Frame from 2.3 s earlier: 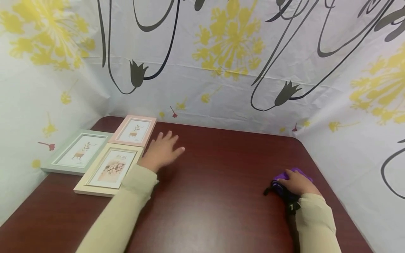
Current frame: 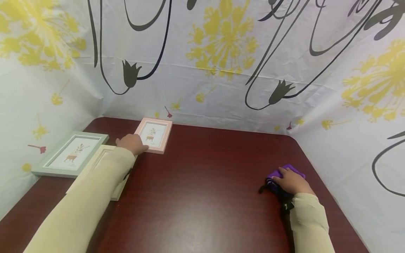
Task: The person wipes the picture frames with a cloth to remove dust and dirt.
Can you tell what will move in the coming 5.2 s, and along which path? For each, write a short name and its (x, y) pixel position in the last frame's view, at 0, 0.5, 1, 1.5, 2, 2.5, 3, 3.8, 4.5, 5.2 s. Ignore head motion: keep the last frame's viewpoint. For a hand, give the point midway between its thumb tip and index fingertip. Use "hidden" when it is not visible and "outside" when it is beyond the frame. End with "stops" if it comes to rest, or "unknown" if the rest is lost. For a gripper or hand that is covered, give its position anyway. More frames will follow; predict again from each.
pink picture frame: (153, 136) (169, 140) (181, 146) (190, 154) (192, 158) (191, 158) (192, 162) (193, 166) (198, 169) (200, 170)
purple cloth with black trim: (283, 179) (283, 179) (283, 179) (283, 179) (283, 178) (283, 178) (282, 179) (267, 179) (226, 169) (217, 179)
left hand: (146, 146) (164, 150) (175, 157) (182, 168) (180, 170) (178, 163) (179, 167) (180, 171) (185, 175) (188, 176)
right hand: (279, 173) (279, 173) (279, 173) (279, 173) (278, 173) (279, 173) (279, 173) (267, 171) (228, 164) (215, 178)

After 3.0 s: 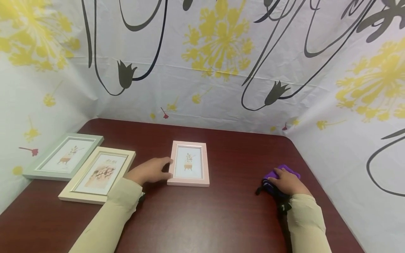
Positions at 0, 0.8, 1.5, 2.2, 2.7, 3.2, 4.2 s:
pink picture frame: (189, 163) (190, 167) (195, 170) stops
purple cloth with black trim: (278, 179) (264, 179) (223, 170) (214, 180) (213, 174) (212, 160) (210, 174)
left hand: (175, 169) (177, 172) (181, 176) stops
right hand: (275, 174) (263, 172) (225, 165) (212, 179) (211, 172) (210, 160) (209, 172)

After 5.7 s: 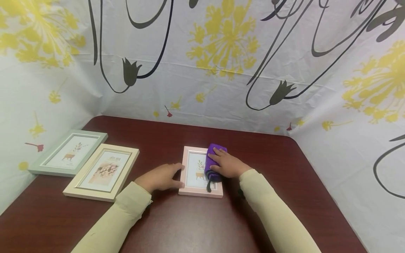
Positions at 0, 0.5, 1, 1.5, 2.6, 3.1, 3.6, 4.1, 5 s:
purple cloth with black trim: (215, 162) (215, 162) (215, 172) (216, 174) (215, 161) (215, 163) (216, 160) (213, 158) (200, 156)
right hand: (213, 161) (212, 162) (213, 172) (215, 175) (214, 163) (215, 164) (219, 158) (215, 158) (201, 158)

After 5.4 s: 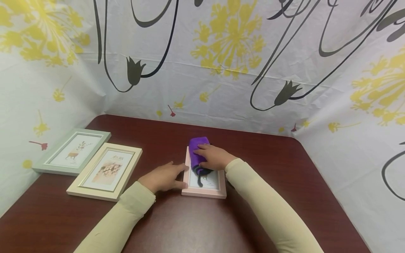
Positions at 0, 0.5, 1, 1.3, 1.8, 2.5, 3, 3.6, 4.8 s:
pink picture frame: (204, 171) (204, 171) (204, 172) (204, 172) (204, 172) (204, 172) (204, 171) hidden (201, 164)
purple cloth with black trim: (199, 155) (217, 156) (212, 156) (202, 156) (203, 156) (211, 155) (200, 157) (202, 158) (200, 183)
right hand: (200, 158) (220, 158) (214, 158) (204, 159) (207, 158) (213, 157) (201, 157) (205, 157) (202, 183)

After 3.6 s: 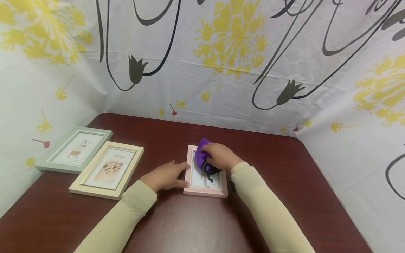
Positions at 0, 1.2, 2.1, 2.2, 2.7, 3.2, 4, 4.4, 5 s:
purple cloth with black trim: (204, 157) (201, 182) (198, 184) (198, 184) (211, 185) (212, 184) (201, 182) (202, 180) (206, 183)
right hand: (207, 156) (204, 183) (196, 186) (197, 186) (215, 187) (215, 185) (202, 181) (205, 178) (209, 183)

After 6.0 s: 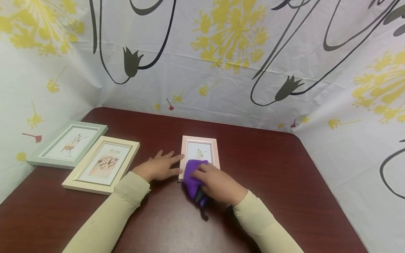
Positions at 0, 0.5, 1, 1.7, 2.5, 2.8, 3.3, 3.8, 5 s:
pink picture frame: (199, 159) (200, 159) hidden hidden hidden (200, 159) (199, 159) (199, 159) (221, 141)
purple cloth with black trim: (195, 181) (192, 181) (204, 182) (194, 178) (205, 181) (218, 168) (245, 174) stops
right hand: (200, 181) (195, 185) (210, 183) (197, 181) (210, 180) (224, 169) (248, 171) (248, 174) (249, 178)

